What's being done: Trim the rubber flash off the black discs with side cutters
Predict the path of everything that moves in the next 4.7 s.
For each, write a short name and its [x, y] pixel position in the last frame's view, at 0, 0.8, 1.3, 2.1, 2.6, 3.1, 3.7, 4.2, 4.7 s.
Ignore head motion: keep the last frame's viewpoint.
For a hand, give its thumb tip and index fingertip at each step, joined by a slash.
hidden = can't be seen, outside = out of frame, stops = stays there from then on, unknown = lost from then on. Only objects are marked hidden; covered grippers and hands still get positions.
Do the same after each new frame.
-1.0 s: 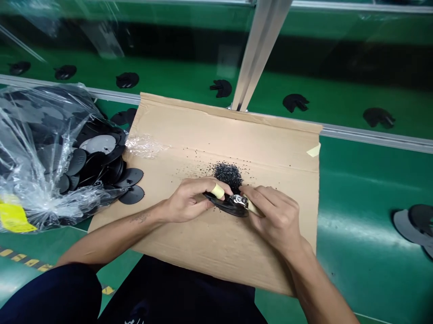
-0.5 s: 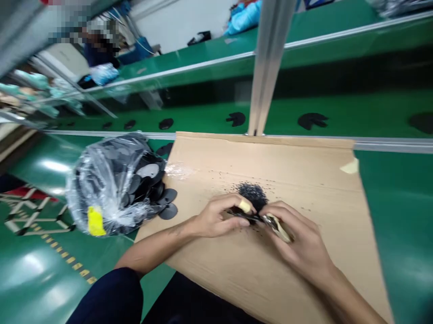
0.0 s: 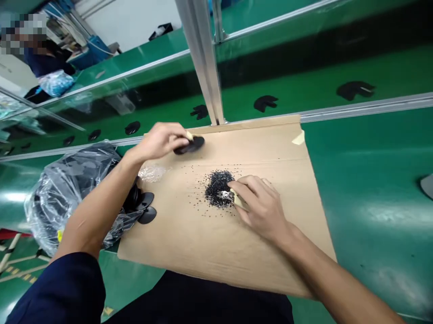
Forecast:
side cutters with cream handles: [231, 196] [231, 196] [224, 217] [253, 186] [262, 184] [253, 189] [245, 192] stops
black disc with curved flap: [189, 146] [164, 135] [146, 128] stops
black crescent piece: [200, 112] [200, 112] [211, 211] [231, 196] [242, 192] [227, 196] [222, 198] stops
black round disc: [146, 199] [146, 199] [146, 199] [163, 194] [234, 188] [215, 193] [214, 195] stops
left hand: [190, 139]/[192, 140] [190, 112]/[189, 114] [198, 207]/[195, 210] [163, 199]/[154, 203] [237, 197]/[242, 184] [213, 182]/[210, 182] [216, 188]/[210, 189] [218, 191]/[212, 189] [217, 191]/[217, 194]
right hand: [239, 193]/[227, 187] [241, 191]/[229, 188] [221, 207]/[214, 213] [235, 185]/[240, 185] [239, 183]/[246, 186] [234, 185]/[240, 187] [227, 188]/[232, 191] [228, 188]/[232, 192] [226, 190]/[232, 188]

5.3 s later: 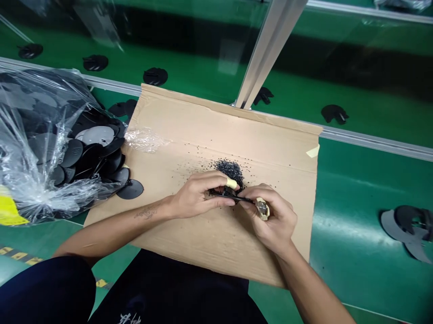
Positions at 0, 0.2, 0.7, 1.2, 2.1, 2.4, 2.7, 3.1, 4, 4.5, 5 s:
side cutters with cream handles: [262, 209] [260, 210] [256, 209] [256, 209] [259, 213] [259, 214] [255, 215] [260, 210] [249, 199] [249, 191] [241, 213]
black crescent piece: [231, 196] [231, 198] [230, 199] [230, 202] [228, 200] [224, 208] [224, 215] [227, 194] [228, 195] [232, 194] [232, 196]
black round disc: [223, 193] [223, 195] [222, 196] [222, 198] [221, 196] [219, 199] [210, 201] [219, 191] [223, 194] [229, 192] [228, 195]
left hand: [237, 203]/[239, 188] [235, 203]/[242, 190] [230, 201]/[237, 193] [230, 199]/[238, 194] [231, 207]/[238, 193] [232, 200]/[232, 202] [230, 204]/[230, 208] [233, 203]/[236, 188] [232, 202]/[236, 192] [220, 181]/[233, 183] [223, 187]/[235, 187]
right hand: [240, 199]/[243, 198] [240, 200]/[242, 200] [238, 200]/[239, 199] [238, 201]/[238, 199] [241, 202]/[242, 203] [240, 204]/[241, 206] [239, 206]/[239, 207] [243, 198]/[243, 196] [249, 191]/[240, 188] [251, 186]/[244, 177] [242, 200]/[233, 197]

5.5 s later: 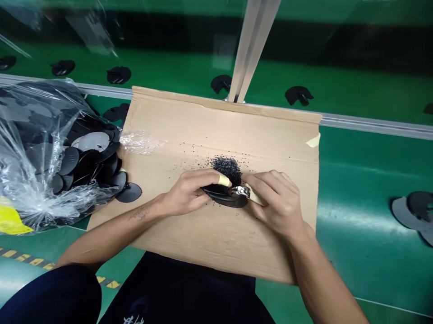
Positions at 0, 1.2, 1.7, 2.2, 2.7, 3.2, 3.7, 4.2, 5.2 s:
side cutters with cream handles: [247, 193] [251, 194] [243, 201] [243, 200] [247, 199] [280, 182] [280, 182] [278, 179] [270, 187]
black crescent piece: [227, 197] [222, 186] [223, 192] [182, 80] [142, 60] stops
black round disc: [221, 193] [216, 185] [217, 190] [180, 81] [142, 62] stops
black crescent piece: [221, 83] [221, 83] [221, 83] [221, 83] [214, 75] [245, 190] [249, 185] [247, 181] [238, 192]
black round disc: hidden hidden hidden hidden hidden hidden hidden [125, 103] [233, 182]
left hand: [216, 188]/[230, 188] [214, 178]/[224, 178] [217, 177]/[215, 180] [178, 77]/[179, 75] [221, 71]/[220, 68] [238, 174]/[236, 170] [166, 85]/[161, 77] [122, 109]/[128, 108] [223, 178]/[221, 174]
right hand: [247, 186]/[239, 180] [240, 189]/[238, 183] [248, 188]/[240, 190] [259, 191]/[244, 191] [258, 189]/[243, 187] [257, 182]/[249, 166] [261, 176]/[255, 163] [251, 175]/[255, 169] [250, 183]/[250, 181]

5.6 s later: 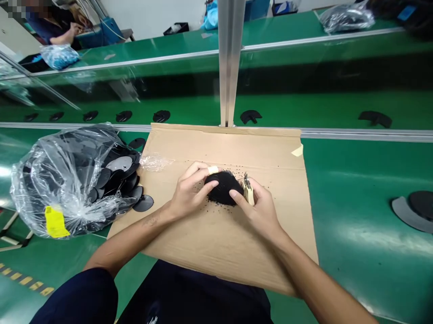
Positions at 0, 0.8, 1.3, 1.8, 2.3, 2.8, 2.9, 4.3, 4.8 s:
side cutters with cream handles: [248, 190] [241, 199] [239, 208] [236, 211] [237, 212] [242, 196] [237, 197] [233, 209] [239, 194]
black crescent piece: [226, 190] [224, 193] [219, 200] [216, 205] [217, 206] [212, 196] [212, 197] [218, 202] [219, 199]
black round disc: [219, 185] [217, 192] [211, 197] [208, 203] [210, 204] [206, 195] [206, 196] [213, 200] [213, 196]
left hand: [217, 182]/[222, 171] [219, 193]/[226, 183] [219, 203]/[226, 188] [214, 206]/[219, 196] [216, 207]/[221, 198] [215, 200]/[220, 188] [216, 201]/[220, 190] [214, 196]/[218, 194] [206, 192]/[219, 189]
right hand: [228, 188]/[235, 191] [226, 193]/[227, 191] [228, 201]/[221, 200] [226, 204]/[217, 203] [227, 205]/[217, 204] [233, 193]/[224, 185] [233, 193]/[224, 185] [229, 198]/[221, 196] [237, 189]/[230, 184]

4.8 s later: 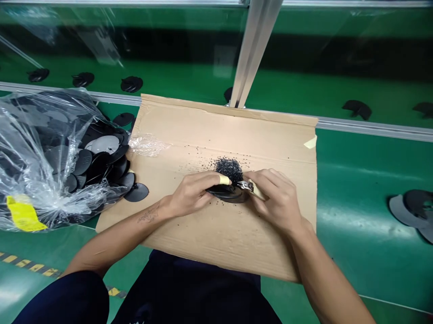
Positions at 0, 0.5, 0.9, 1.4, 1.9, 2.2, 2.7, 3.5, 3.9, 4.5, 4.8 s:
side cutters with cream handles: [251, 188] [248, 193] [247, 194] [248, 194] [249, 194] [249, 191] [246, 196] [259, 193] [253, 205] [259, 193] [255, 192]
black crescent piece: [228, 193] [230, 199] [230, 197] [230, 194] [231, 201] [231, 198] [232, 199] [228, 195] [228, 204] [204, 103] [186, 81]
black round disc: [222, 190] [223, 195] [223, 194] [225, 193] [226, 198] [225, 195] [225, 196] [221, 194] [222, 203] [202, 102] [185, 81]
left hand: [214, 184]/[230, 183] [218, 189]/[233, 187] [220, 191]/[232, 187] [227, 197]/[236, 187] [220, 191]/[238, 179] [221, 191]/[237, 178] [223, 194]/[237, 183] [223, 186]/[229, 183] [231, 200]/[235, 176] [198, 100]/[201, 102] [182, 78]/[188, 78]
right hand: [249, 183]/[241, 176] [244, 187]/[236, 179] [248, 184]/[238, 180] [254, 185]/[243, 182] [251, 193]/[234, 187] [249, 184]/[240, 179] [251, 184]/[240, 181] [246, 190]/[241, 184] [252, 191]/[240, 193] [261, 183]/[250, 173] [265, 184]/[249, 175]

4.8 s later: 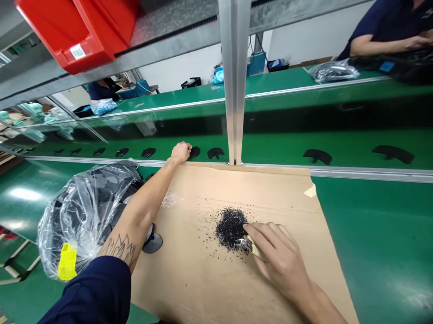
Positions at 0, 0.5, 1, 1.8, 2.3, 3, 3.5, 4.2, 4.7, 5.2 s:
side cutters with cream handles: [250, 245] [253, 247] [262, 233] [261, 232] [256, 237] [256, 237] [255, 241] [248, 251] [247, 257] [245, 257]
black crescent piece: [194, 152] [178, 160] stops
black round disc: [193, 152] [178, 160] stops
black crescent piece: [216, 152] [211, 149] [234, 237] [234, 235] [231, 237] [229, 234] [228, 236] [226, 242] [223, 247] [223, 246]
black round disc: [148, 179] [148, 179] [148, 179] [199, 205] [223, 231] [221, 229] [220, 231] [218, 239] [216, 245] [217, 244]
left hand: [192, 149]/[196, 148] [213, 149]/[216, 150] [205, 202]/[204, 202] [188, 193]/[197, 195] [220, 230]/[221, 214] [218, 228]/[219, 214] [220, 229]/[221, 215] [225, 245]/[228, 227] [221, 246]/[228, 235] [222, 248]/[228, 236]
right hand: [259, 236]/[242, 226] [255, 237]/[241, 222] [240, 230]/[243, 229] [242, 227]/[248, 228] [237, 231]/[242, 235] [238, 230]/[243, 234] [237, 232]/[241, 237] [235, 244]/[232, 241] [236, 249]/[228, 246] [235, 248]/[229, 247]

